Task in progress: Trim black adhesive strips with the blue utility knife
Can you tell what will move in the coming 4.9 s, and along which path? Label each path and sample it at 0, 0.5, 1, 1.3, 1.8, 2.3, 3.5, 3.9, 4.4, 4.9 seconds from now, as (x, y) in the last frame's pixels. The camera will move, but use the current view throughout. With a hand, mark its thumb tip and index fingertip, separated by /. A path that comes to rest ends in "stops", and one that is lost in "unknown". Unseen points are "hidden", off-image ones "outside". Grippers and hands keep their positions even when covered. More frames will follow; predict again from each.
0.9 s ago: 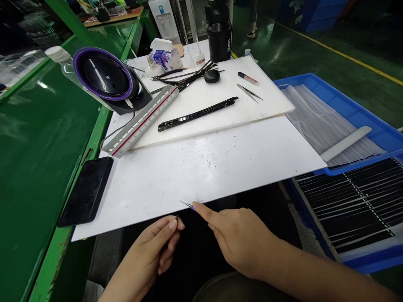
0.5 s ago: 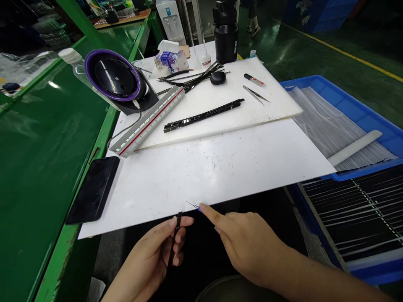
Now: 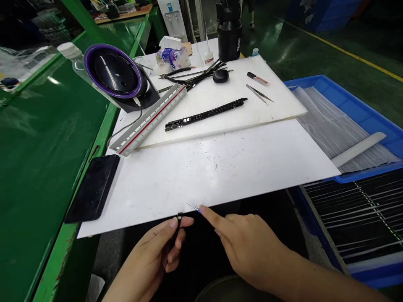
blue utility knife: (198, 210) (191, 214) (191, 213) (191, 212) (191, 213) (190, 213) (200, 206) (191, 213) (187, 213) (187, 214)
black adhesive strip: (176, 232) (179, 218) (181, 217) (181, 216) (181, 215) (179, 216) (170, 240) (177, 221) stops
left hand: (180, 217)/(188, 223) (182, 215)/(181, 233) (184, 215)/(179, 237) (184, 216)/(178, 238) (185, 215)/(179, 237) (181, 215)/(177, 236) (177, 220)/(184, 222) (183, 217)/(185, 228) (181, 216)/(183, 230) (180, 220)/(181, 235)
right hand: (224, 232)/(200, 208) (217, 232)/(193, 212) (222, 233)/(194, 213) (220, 232)/(195, 212) (222, 232)/(193, 212) (224, 239)/(195, 214) (227, 229)/(201, 204) (216, 234)/(192, 212) (218, 237)/(190, 211) (221, 241)/(191, 214)

